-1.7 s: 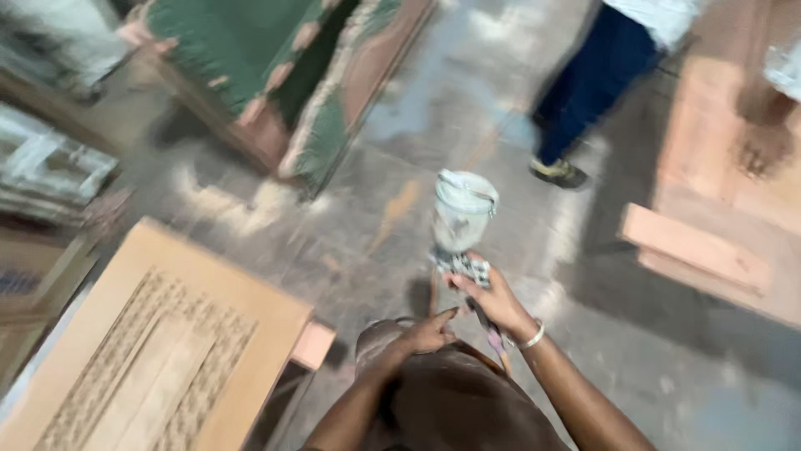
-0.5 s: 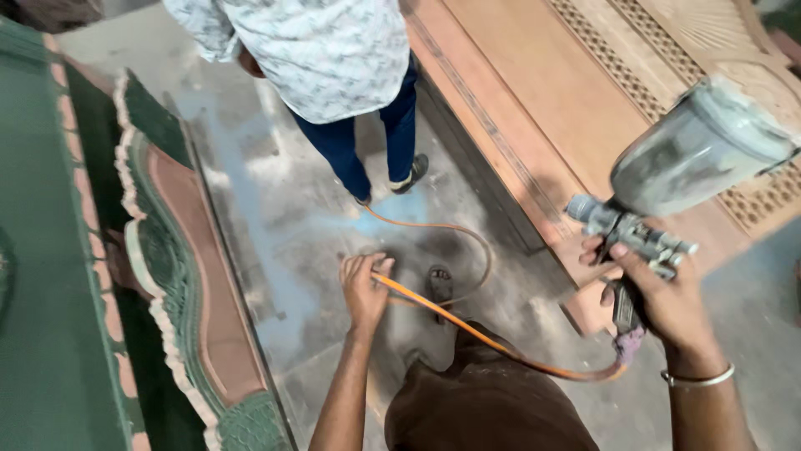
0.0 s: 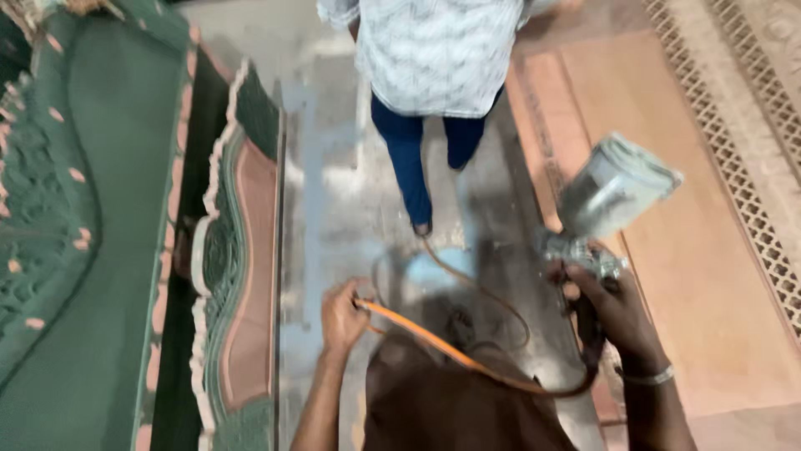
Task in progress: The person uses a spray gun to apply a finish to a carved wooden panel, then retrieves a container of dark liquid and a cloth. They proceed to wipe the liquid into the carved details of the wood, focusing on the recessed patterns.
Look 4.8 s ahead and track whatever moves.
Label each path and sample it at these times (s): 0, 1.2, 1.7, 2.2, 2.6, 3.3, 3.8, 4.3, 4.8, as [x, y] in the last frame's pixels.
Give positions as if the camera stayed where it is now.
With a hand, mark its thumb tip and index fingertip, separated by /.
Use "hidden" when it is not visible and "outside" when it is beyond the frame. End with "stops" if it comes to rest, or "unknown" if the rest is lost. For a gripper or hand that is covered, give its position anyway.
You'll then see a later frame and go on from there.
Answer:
metal spray gun with cup: [598, 225] outside outside outside outside outside outside outside outside
orange air hose: [451, 351] outside outside outside outside outside outside outside outside
left hand: [369, 301]/[367, 285] [328, 20]/[324, 12] outside outside outside outside outside outside outside
right hand: [572, 270]/[564, 255] outside outside outside outside outside outside outside outside

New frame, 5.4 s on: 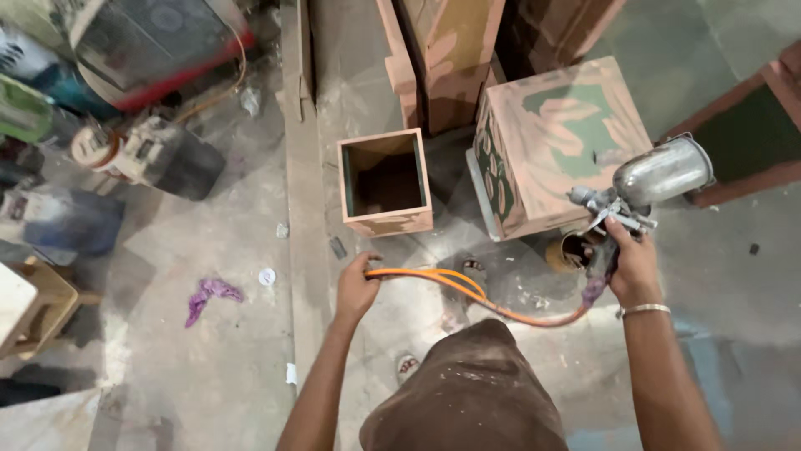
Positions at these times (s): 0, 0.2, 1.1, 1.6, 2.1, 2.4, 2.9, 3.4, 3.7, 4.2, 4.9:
metal spray gun with cup: [630, 198] [621, 101] [589, 65] [461, 110] hidden hidden hidden hidden hidden hidden hidden
orange air hose: [466, 291] [494, 226] [466, 161] [288, 443] stops
left hand: [375, 277]/[378, 258] [419, 226]/[418, 216] [499, 204]/[503, 205] [302, 216]/[314, 216] [131, 276]/[144, 271] [115, 241]/[128, 239] [67, 139]/[83, 137] outside outside outside [41, 78]/[44, 80]
right hand: [608, 219]/[607, 210] [604, 157]/[602, 151] [593, 125]/[607, 120] [332, 213]/[329, 206] [231, 216]/[232, 211] [167, 191]/[167, 193] [56, 120]/[61, 126] [11, 2]/[14, 4] outside outside [48, 64]/[47, 70]

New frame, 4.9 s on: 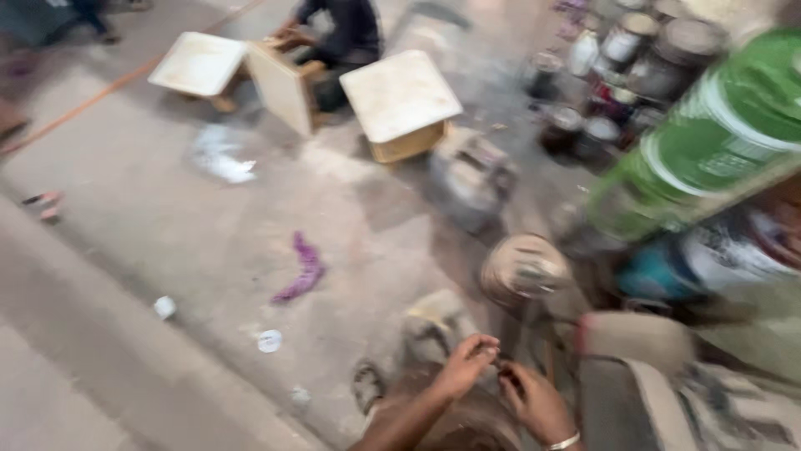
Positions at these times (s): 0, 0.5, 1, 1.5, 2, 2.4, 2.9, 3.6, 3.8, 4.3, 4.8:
left hand: [491, 350]/[497, 345] [280, 337]/[288, 332] [317, 281]/[327, 279] [327, 145]/[333, 147] [306, 97]/[311, 101] [284, 44]/[289, 46] [277, 1]/[286, 6] outside outside outside outside
right hand: [508, 381]/[509, 365] [382, 330]/[386, 327] [380, 294]/[384, 299] [405, 191]/[406, 196] [352, 138]/[354, 145] [356, 97]/[361, 105] [312, 35]/[315, 42] outside outside outside outside

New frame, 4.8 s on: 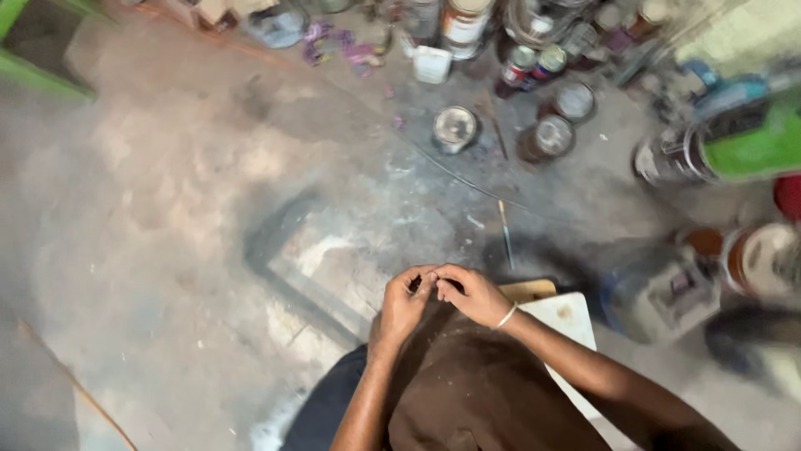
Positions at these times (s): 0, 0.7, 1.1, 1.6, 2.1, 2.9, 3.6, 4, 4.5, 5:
brown can of dark liquid: [546, 140] [546, 140] [546, 140] [546, 140] [546, 140] [536, 154] [552, 137] [570, 137] [569, 162] [477, 210]
round metal can lid: [554, 134] [554, 134] [554, 134] [558, 132] [571, 125] [583, 123] [581, 103] stops
left hand: [433, 274]/[438, 269] [520, 123]/[523, 130] [555, 111]/[554, 114] [536, 130]/[536, 126] [550, 124]/[542, 119] [526, 151]/[519, 144] [533, 134]/[529, 115] [547, 126]/[546, 111] [549, 141]/[556, 118] [480, 186]/[507, 182]
right hand: [440, 283]/[432, 276] [531, 141]/[532, 133] [545, 134]/[572, 120] [535, 128]/[573, 124] [565, 121]/[577, 129] [595, 140]/[590, 144] [544, 142]/[553, 136] [539, 136]/[536, 137] [535, 160]/[541, 160] [489, 202]/[481, 214]

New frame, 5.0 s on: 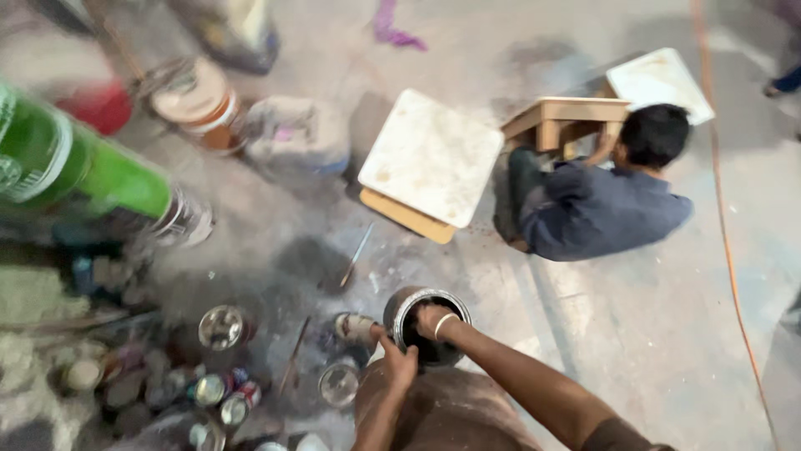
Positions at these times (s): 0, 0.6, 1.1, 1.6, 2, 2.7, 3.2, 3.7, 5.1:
brown can of dark liquid: [428, 324] [543, 403] [592, 398] [683, 389] [748, 395] outside outside outside outside
left hand: [413, 344]/[382, 327] [528, 405]/[505, 373] [578, 390]/[556, 348] [685, 378]/[661, 337] [746, 382]/[717, 342] outside/[783, 302] outside outside outside
right hand: [413, 323]/[421, 317] [517, 398]/[510, 391] [562, 385]/[567, 367] [670, 376]/[673, 368] [742, 398]/[752, 383] [789, 338]/[788, 339] outside outside outside

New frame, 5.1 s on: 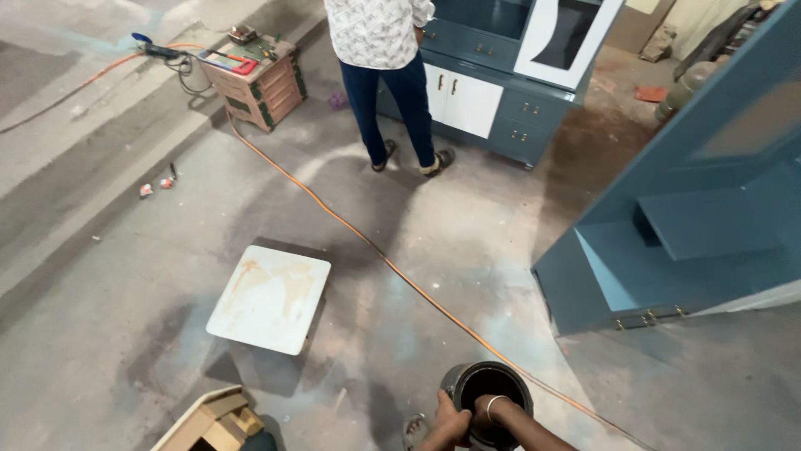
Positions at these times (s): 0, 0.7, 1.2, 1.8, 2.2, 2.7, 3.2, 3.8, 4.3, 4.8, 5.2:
brown can of dark liquid: [489, 401] [422, 273] [409, 201] [398, 147] [390, 129] [412, 118] [430, 111] stops
left hand: [469, 411]/[437, 385] [410, 278]/[382, 272] [398, 207]/[374, 206] [386, 147]/[364, 147] [378, 130]/[355, 132] [404, 119]/[380, 118] [419, 110]/[403, 114] [418, 114]/[395, 117] stops
right hand: [473, 430]/[483, 424] [402, 291]/[404, 282] [397, 209]/[404, 205] [381, 152]/[389, 154] [379, 136]/[381, 137] [399, 120]/[406, 118] [417, 120]/[424, 122] [411, 116]/[418, 118] [416, 117]/[424, 116] [412, 108]/[420, 112] [420, 118]/[426, 119]

